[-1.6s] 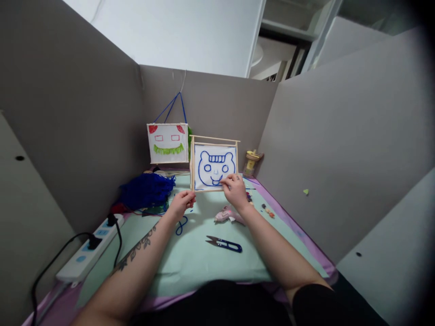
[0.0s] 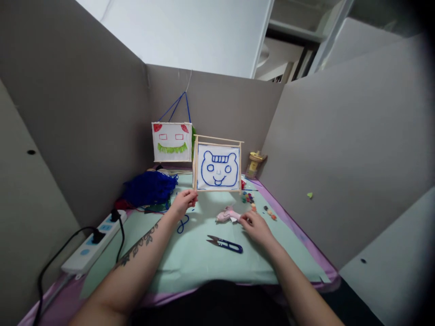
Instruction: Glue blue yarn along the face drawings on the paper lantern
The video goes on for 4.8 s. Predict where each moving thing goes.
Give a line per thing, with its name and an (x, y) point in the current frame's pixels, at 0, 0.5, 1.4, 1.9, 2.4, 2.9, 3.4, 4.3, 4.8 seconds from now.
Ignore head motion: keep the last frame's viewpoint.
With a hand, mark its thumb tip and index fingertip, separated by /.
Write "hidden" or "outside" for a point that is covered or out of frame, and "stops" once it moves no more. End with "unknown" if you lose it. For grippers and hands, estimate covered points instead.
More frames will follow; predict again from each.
dark blue thread snips: (226, 244) (222, 238) (231, 185) (230, 185) (234, 202) (228, 243) stops
pink hot glue gun: (229, 216) (229, 216) (229, 216) (229, 216) (229, 216) (229, 216) (229, 216) (229, 216) (239, 201)
short blue yarn offcut: hidden hidden hidden hidden hidden hidden (228, 175) (201, 236) (201, 236)
right hand: (240, 218)/(240, 222) (224, 238)/(223, 238) (227, 186)/(229, 188) (228, 187)/(230, 189) (229, 205)/(230, 204) (223, 187)/(223, 183) (229, 175)/(228, 177) (235, 211)/(237, 210) unknown

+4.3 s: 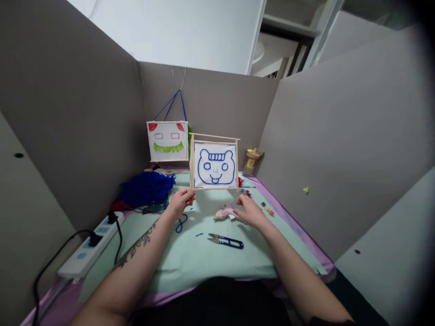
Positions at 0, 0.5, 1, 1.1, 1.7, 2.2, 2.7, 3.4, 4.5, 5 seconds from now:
pink hot glue gun: (226, 213) (236, 198) (249, 176) (246, 177) (239, 186) stops

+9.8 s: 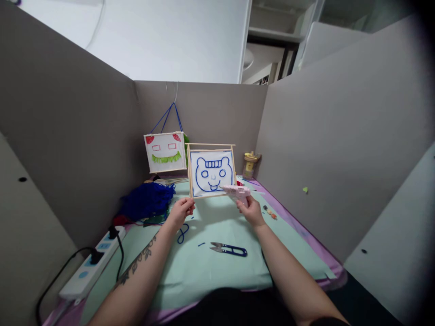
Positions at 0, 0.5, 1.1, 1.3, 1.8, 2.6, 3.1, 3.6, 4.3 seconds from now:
pink hot glue gun: (237, 191) (237, 192) (236, 193) (235, 193) (237, 191) (236, 190) (255, 183) (247, 186) (249, 188)
left hand: (194, 199)/(193, 205) (195, 199)/(193, 205) (195, 199)/(193, 205) (195, 199)/(193, 205) (195, 200)/(193, 205) (195, 199)/(193, 205) (194, 199)/(193, 205) (191, 187)/(185, 188) (210, 169)/(209, 168)

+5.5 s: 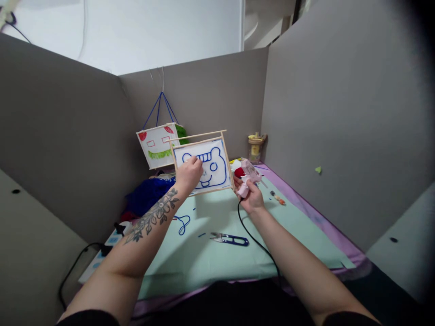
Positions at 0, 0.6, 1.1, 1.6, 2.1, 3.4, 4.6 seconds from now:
pink hot glue gun: (249, 175) (249, 173) (249, 174) (250, 174) (242, 183) stops
left hand: (200, 166)/(201, 167) (213, 232)/(215, 236) (166, 220)/(166, 212) (183, 188)/(187, 192) (192, 198)/(191, 197) stops
right hand: (246, 179)/(239, 177) (247, 178)/(240, 177) (247, 179)/(240, 177) (247, 179)/(242, 177) (241, 192)/(244, 191) stops

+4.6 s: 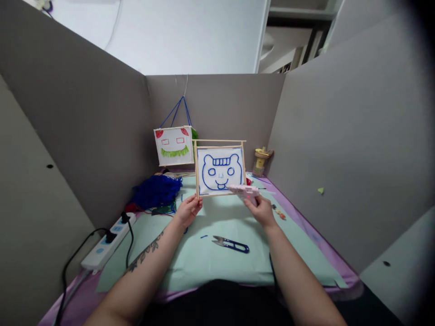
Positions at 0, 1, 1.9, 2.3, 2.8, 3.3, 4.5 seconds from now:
paper lantern with blue bear face: (220, 169) (221, 170) (222, 171) (223, 171) (224, 176) (219, 177) (221, 183)
pink hot glue gun: (245, 191) (240, 193) (240, 191) (238, 189) (260, 187) (258, 193) (263, 193)
bundle of blue yarn: (157, 192) (157, 192) (157, 192) (157, 192) (157, 192) (157, 192) (187, 193)
left hand: (200, 199)/(199, 197) (200, 199)/(200, 197) (203, 201)/(202, 199) (203, 202)/(203, 200) (205, 201)/(204, 201) (200, 203)/(202, 200) (186, 187)/(186, 180)
right hand: (245, 200)/(246, 197) (239, 202)/(241, 198) (238, 200)/(241, 196) (238, 199)/(241, 194) (260, 190)/(256, 187) (259, 193)/(253, 194) (264, 194)/(258, 194)

